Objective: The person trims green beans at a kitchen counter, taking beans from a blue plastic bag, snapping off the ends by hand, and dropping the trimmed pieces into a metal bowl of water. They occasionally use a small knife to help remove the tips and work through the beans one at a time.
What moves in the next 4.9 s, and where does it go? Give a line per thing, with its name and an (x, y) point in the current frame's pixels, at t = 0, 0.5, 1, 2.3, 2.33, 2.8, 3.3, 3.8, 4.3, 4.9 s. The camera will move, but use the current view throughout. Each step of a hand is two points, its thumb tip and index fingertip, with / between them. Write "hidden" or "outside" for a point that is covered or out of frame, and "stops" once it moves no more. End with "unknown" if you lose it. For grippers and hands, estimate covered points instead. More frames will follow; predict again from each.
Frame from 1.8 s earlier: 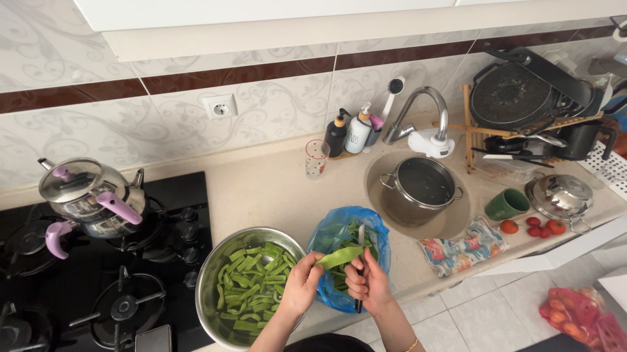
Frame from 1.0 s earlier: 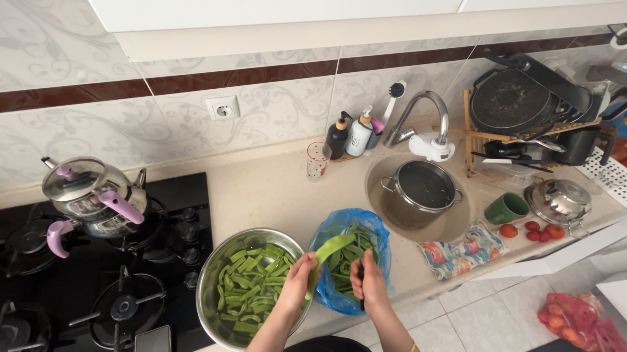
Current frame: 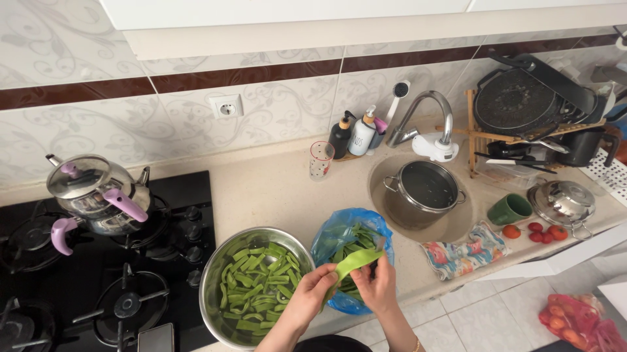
small black-handled knife: (375, 262) (372, 261) (364, 271) (291, 272) (288, 272) (281, 278) (276, 280) (293, 283) (306, 270) (292, 299)
long flat green bean: (351, 262) (352, 262) (358, 261) (293, 264) (292, 262) (276, 266) (268, 261) (280, 290) (281, 285) (264, 294)
left hand: (333, 276)/(344, 273) (334, 279)/(344, 272) (341, 276)/(353, 266) (286, 297)/(281, 280) (280, 297)/(278, 281) (269, 306)/(270, 287) (271, 296)/(271, 283) (257, 296)/(276, 300) (262, 296)/(265, 315) (268, 293)/(257, 303)
right hand: (352, 269)/(364, 250) (349, 272)/(360, 255) (346, 280)/(351, 262) (286, 283)/(290, 283) (285, 284)/(288, 284) (266, 319)/(271, 283) (276, 299)/(273, 287) (303, 275)/(304, 297) (307, 265)/(324, 279) (278, 274)/(294, 297)

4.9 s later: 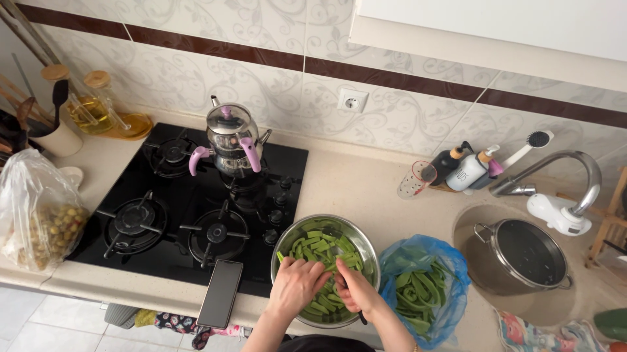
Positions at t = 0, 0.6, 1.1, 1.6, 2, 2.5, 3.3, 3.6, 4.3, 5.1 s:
small black-handled knife: (345, 287) (355, 272) (360, 272) (349, 291) (348, 289) (357, 271) (354, 284) (339, 285) (362, 289) (440, 310)
long flat green bean: (323, 271) (335, 265) (338, 267) (334, 267) (331, 265) (338, 264) (334, 257) (329, 271) hidden hidden
left hand: (328, 271)/(316, 274) (330, 270)/(326, 284) (329, 277)/(320, 284) (333, 276)/(322, 273) (333, 274)/(322, 272) (334, 268)/(330, 283) (324, 267)/(320, 268) (324, 277)/(323, 268) (324, 271)/(320, 254) (404, 296)/(404, 291)
right hand: (340, 259)/(346, 286) (340, 262)/(338, 270) (359, 250)/(343, 259) (334, 262)/(342, 290) (336, 263)/(342, 289) (339, 267)/(336, 270) (354, 256)/(333, 272) (336, 259)/(338, 288) (353, 262)/(341, 280) (420, 300)/(426, 295)

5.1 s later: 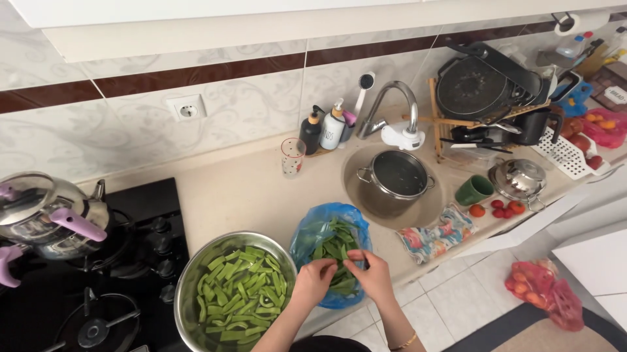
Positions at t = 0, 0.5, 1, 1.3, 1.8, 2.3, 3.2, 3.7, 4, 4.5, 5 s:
small black-handled knife: (364, 262) (360, 258) (353, 264) (349, 267) (347, 249) (346, 253) (329, 264) (336, 250) (334, 250) (307, 263) (278, 279)
curved flat green bean: (340, 264) (335, 260) (328, 261) (317, 264) (321, 273) (324, 273) (319, 269) (329, 266) (324, 267) (295, 277) (269, 282)
left hand: (333, 270)/(332, 265) (326, 260)/(333, 258) (321, 261)/(329, 258) (287, 252)/(302, 252) (291, 257)/(306, 258) (293, 257)/(309, 257) (314, 272)/(316, 269) (331, 288)/(321, 257) (320, 292)/(316, 276) (294, 302)/(290, 282) (267, 321)/(256, 297)
right hand: (346, 265)/(350, 256) (344, 258)/(347, 259) (342, 256)/(343, 275) (348, 249)/(341, 268) (343, 256)/(339, 261) (345, 255)/(347, 272) (319, 276)/(321, 273) (340, 258)/(330, 272) (328, 274)/(319, 266) (297, 287)/(287, 274) (284, 264)/(270, 289)

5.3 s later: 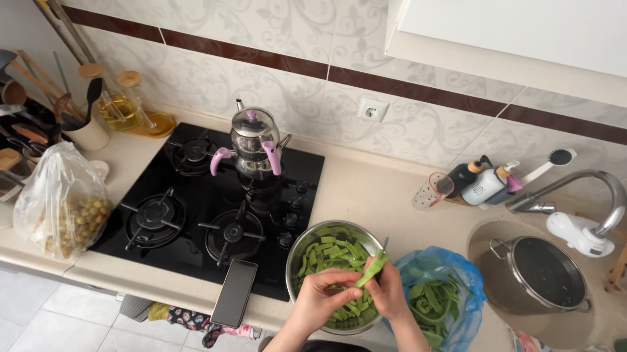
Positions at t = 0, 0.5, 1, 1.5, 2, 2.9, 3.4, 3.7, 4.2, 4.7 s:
small black-handled knife: (380, 259) (376, 278) (372, 300) (375, 299) (390, 282) (352, 281) (377, 263) (360, 293) (356, 292) (380, 283)
curved flat green bean: (372, 269) (368, 263) (368, 277) (368, 289) (361, 276) (337, 270) (346, 265) (345, 262) hidden hidden
left hand: (361, 295)/(362, 278) (366, 287)/(363, 271) (338, 255)/(345, 244) (357, 274)/(357, 290) (341, 262)/(343, 272) (338, 273)/(331, 269) (337, 275)/(348, 283) (340, 273)/(337, 276) (334, 284)/(332, 274) (343, 287)/(346, 273)
right hand: (366, 281)/(365, 277) (364, 278)/(356, 277) (386, 306)/(365, 297) (391, 302)/(373, 309) (394, 289)/(393, 312) (359, 259)/(349, 282) (365, 259)/(360, 261) (357, 261)/(346, 291) (352, 268)/(353, 295) (362, 277)/(368, 282)

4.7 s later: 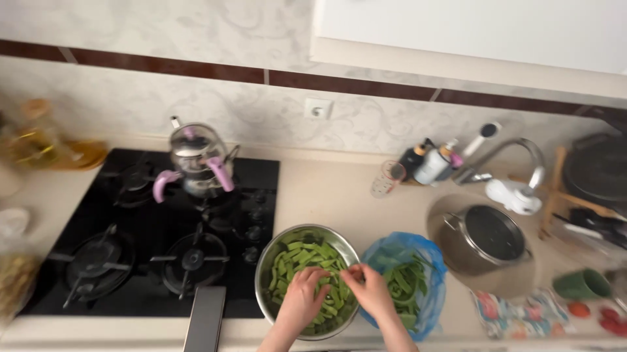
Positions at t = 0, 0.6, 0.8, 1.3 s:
small black-handled knife: (361, 277) (385, 285) (389, 291) (438, 295)
left hand: (327, 290)/(328, 276) (358, 297)/(364, 286) (364, 292)/(370, 284) (408, 290)/(411, 282)
right hand: (343, 275)/(349, 278) (381, 301)/(387, 289) (386, 298)/(390, 290) (415, 289)/(416, 284)

